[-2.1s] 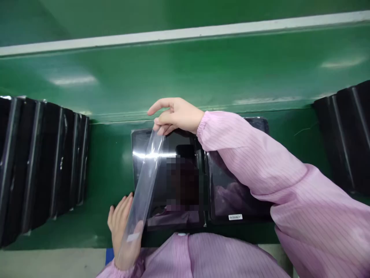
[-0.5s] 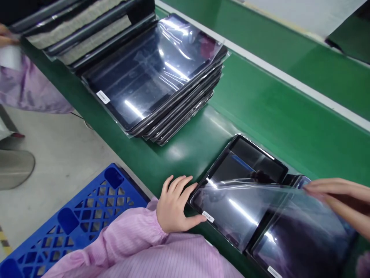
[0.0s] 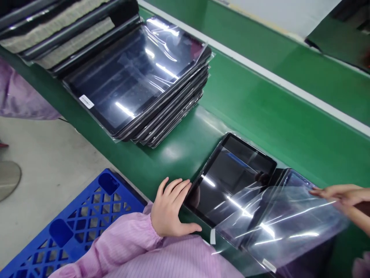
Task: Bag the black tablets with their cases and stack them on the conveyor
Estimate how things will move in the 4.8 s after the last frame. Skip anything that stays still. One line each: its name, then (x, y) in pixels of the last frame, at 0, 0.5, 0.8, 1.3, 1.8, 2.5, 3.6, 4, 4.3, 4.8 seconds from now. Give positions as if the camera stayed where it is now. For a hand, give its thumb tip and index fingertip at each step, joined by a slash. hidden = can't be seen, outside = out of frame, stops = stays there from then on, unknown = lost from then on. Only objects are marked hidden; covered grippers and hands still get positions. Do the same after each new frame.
clear plastic film with label: (292, 230) (292, 230) (292, 230) (292, 230) (302, 246) (305, 248) (299, 245) (321, 259) (302, 253) (276, 225)
left hand: (204, 227)/(193, 184) (201, 224)/(192, 184) (191, 203)/(192, 183) (263, 272)/(282, 259) (255, 261)/(275, 252) (254, 240)/(263, 205) unknown

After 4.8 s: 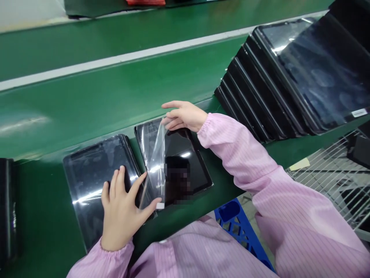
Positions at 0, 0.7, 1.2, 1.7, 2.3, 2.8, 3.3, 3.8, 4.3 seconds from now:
black tablet: (104, 189) (123, 184) (125, 173) (92, 186) (62, 142) (74, 140) (105, 148) (70, 160) (113, 146)
black tablet: (173, 162) (177, 158) (187, 151) (117, 177) (28, 167) (43, 161) (65, 163) outside (77, 159)
clear plastic film with label: (103, 189) (122, 185) (124, 173) (82, 193) hidden hidden hidden hidden hidden
clear plastic film with label: (155, 166) (177, 158) (185, 153) (109, 182) outside (8, 174) (35, 168) outside (54, 166)
left hand: (156, 194)/(143, 175) (88, 198)/(88, 196) (85, 183)/(89, 183) (38, 197)/(58, 188) (20, 197)/(41, 177) outside/(55, 147) (67, 140)/(102, 130) unknown
right hand: (168, 114)/(161, 107) (181, 143)/(189, 137) (193, 124)/(197, 118) (125, 145)/(133, 140) (51, 151)/(73, 124) (39, 161)/(57, 133) outside outside (4, 182)/(28, 99)

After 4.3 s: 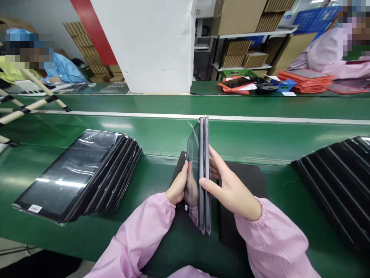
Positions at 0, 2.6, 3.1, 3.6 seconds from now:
black tablet: (207, 175) (202, 184) stops
black tablet: (197, 175) (193, 184) stops
right hand: (198, 177)/(205, 144) (201, 229)/(208, 159) (206, 222)/(211, 155) (212, 219)/(208, 159)

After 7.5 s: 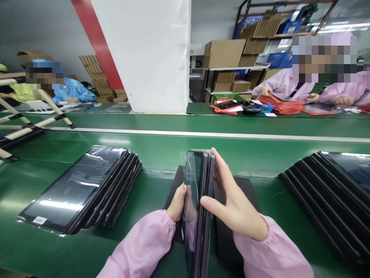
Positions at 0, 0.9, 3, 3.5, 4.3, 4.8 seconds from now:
black tablet: (207, 212) (199, 197) (205, 207) (204, 208) (205, 208) (211, 211)
black tablet: (195, 212) (191, 197) (194, 206) (194, 207) (194, 207) (196, 210)
right hand: (199, 196)/(211, 150) (204, 172)/(203, 147) (209, 186)/(204, 163) (204, 187)/(203, 166) (205, 184)/(204, 168) (199, 204)/(209, 183)

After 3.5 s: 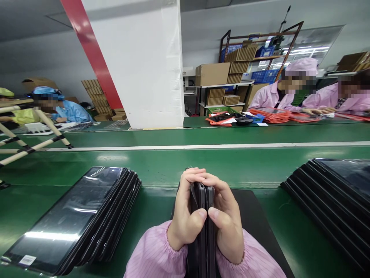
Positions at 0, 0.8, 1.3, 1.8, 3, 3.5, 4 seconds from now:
black tablet: (210, 230) (211, 230) (218, 234) (211, 208) (218, 210) (227, 220) (225, 215)
black tablet: (199, 230) (200, 230) (202, 233) (201, 210) (207, 210) (213, 219) (212, 215)
clear plastic film with label: hidden hidden (197, 232) (195, 211) (201, 211) (206, 217) (206, 215)
right hand: (207, 206)/(205, 185) (208, 203)/(206, 187) (205, 226)/(212, 203) (208, 249)/(210, 179) (213, 253)/(205, 183) (230, 261)/(214, 184) (230, 258)/(213, 184)

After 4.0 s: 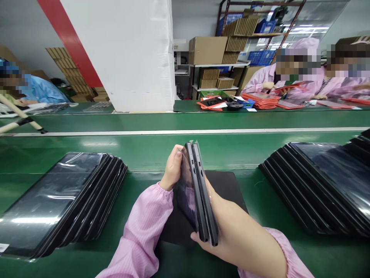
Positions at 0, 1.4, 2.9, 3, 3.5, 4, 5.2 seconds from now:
black tablet: (203, 195) (205, 190) (213, 201) (215, 204) (218, 212) (217, 216) (221, 224)
black tablet: (191, 195) (195, 190) (199, 200) (200, 202) (202, 210) (201, 215) (204, 222)
clear plastic film with label: (186, 195) (189, 190) (194, 197) (195, 200) (197, 207) (196, 213) (200, 220)
left hand: (179, 150)/(185, 155) (182, 154)/(190, 152) (188, 159)/(192, 156) (189, 160)/(192, 157) (192, 165)/(195, 160) (191, 171)/(197, 164) (198, 183)/(201, 173)
right hand: (204, 230)/(193, 167) (203, 227)/(198, 165) (210, 221)/(202, 176) (211, 225)/(202, 181) (214, 241)/(206, 191) (215, 261)/(203, 199) (215, 245)/(208, 207)

